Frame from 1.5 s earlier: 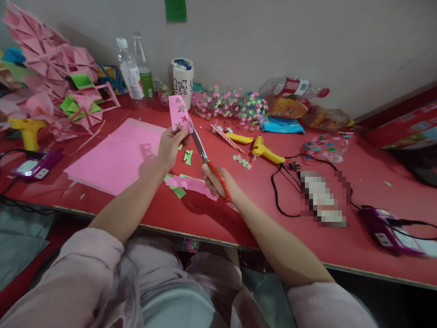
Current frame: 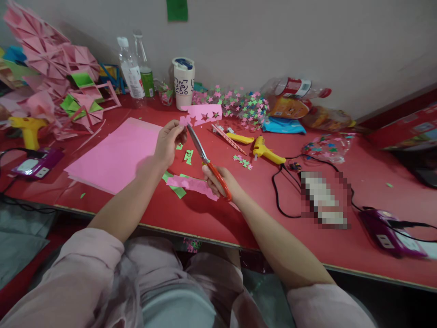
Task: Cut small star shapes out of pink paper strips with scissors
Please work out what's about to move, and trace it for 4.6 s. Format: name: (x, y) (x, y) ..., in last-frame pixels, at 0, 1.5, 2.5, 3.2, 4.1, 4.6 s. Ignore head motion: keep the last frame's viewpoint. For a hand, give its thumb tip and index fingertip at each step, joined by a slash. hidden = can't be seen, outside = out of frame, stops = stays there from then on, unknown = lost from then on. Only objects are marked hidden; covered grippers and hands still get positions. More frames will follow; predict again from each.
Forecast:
pink paper strip with star cutouts: (203, 115) (205, 123) (202, 128) (203, 113) (197, 114) (196, 113)

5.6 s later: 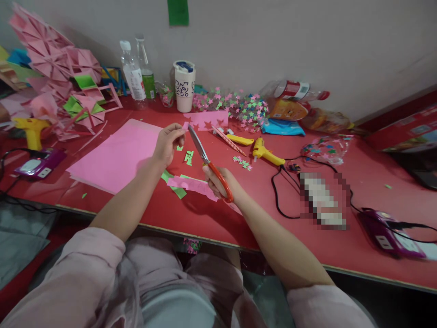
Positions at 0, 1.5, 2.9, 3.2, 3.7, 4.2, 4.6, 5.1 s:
pink paper strip with star cutouts: (207, 120) (199, 142) (198, 146) (198, 146) (198, 145) (205, 135) stops

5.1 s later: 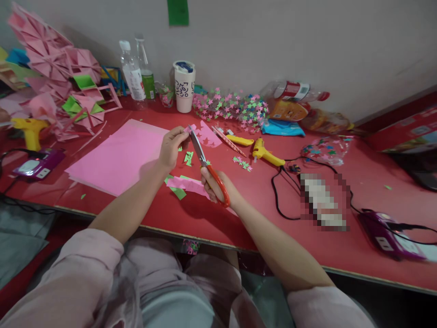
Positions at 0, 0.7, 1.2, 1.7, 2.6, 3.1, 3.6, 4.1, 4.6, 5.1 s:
red-handled scissors: (206, 164) (208, 161) (219, 154) (225, 151) (207, 161) stops
pink paper strip with star cutouts: (208, 136) (208, 151) stops
small pink paper star: hidden (186, 132) (208, 166) (210, 167) (188, 128) stops
left hand: (188, 133)/(187, 141) (186, 133)/(185, 140) (205, 170)/(199, 173) (206, 170)/(203, 173) (184, 129)/(185, 136) (185, 128)/(186, 136) (185, 130)/(187, 137) stops
right hand: (199, 165)/(205, 182) (201, 163)/(209, 176) (205, 167)/(213, 170) (212, 164)/(216, 167) (199, 171)/(209, 178) (200, 168)/(208, 180) (201, 166)/(209, 180) (201, 166)/(209, 179) (201, 166)/(210, 179) (199, 166)/(205, 178)

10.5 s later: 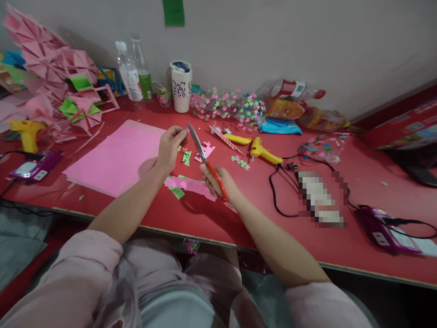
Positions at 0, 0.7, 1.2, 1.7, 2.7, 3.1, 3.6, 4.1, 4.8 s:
red-handled scissors: (205, 160) (226, 149) (225, 149) (224, 150) (215, 154) (224, 149) (237, 145) (223, 149) (207, 162)
pink paper strip with star cutouts: (207, 150) (207, 150) (199, 147) (187, 144) stops
small pink paper star: (187, 130) (205, 164) (203, 167) stops
plain pink paper strip: (190, 186) (190, 186) (190, 186) (191, 186) (191, 174) (195, 171) (199, 158) (186, 144) (165, 133)
left hand: (186, 131)/(185, 136) (204, 167)/(200, 169) (188, 153)/(193, 153) (192, 186)/(195, 180) (204, 172)/(201, 170) (207, 167)/(206, 169) (211, 168)/(212, 167) (199, 144)/(200, 154) (178, 130)/(184, 138)
right hand: (196, 165)/(206, 176) (217, 149)/(220, 163) (214, 149)/(222, 164) (213, 150)/(220, 164) (204, 164)/(215, 170) (212, 163)/(218, 167) (219, 155)/(226, 166) (210, 156)/(218, 166) (197, 169)/(210, 178)

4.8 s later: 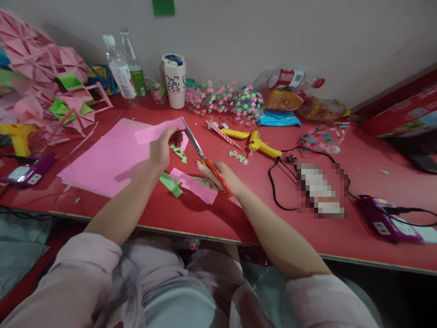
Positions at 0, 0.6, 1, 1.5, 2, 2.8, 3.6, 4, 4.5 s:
red-handled scissors: (203, 159) (202, 158) (203, 158) (203, 159) (203, 160) (203, 159) (214, 153) (218, 155) (215, 157)
plain pink paper strip: (160, 130) (161, 132) (161, 130) (160, 133) (159, 134) (160, 135) (167, 125) (177, 133) (179, 148)
left hand: (173, 127)/(179, 135) (175, 129)/(179, 135) (176, 129)/(180, 134) (178, 130)/(182, 139) (179, 129)/(183, 137) (178, 129)/(183, 139) (167, 119)/(171, 119) (174, 132)/(172, 128) (190, 138)/(190, 147)
right hand: (194, 166)/(208, 174) (198, 162)/(201, 176) (198, 162)/(201, 176) (199, 162)/(203, 176) (199, 162)/(203, 176) (198, 162)/(205, 174) (210, 157)/(215, 169) (217, 157)/(223, 170) (214, 159)/(220, 173)

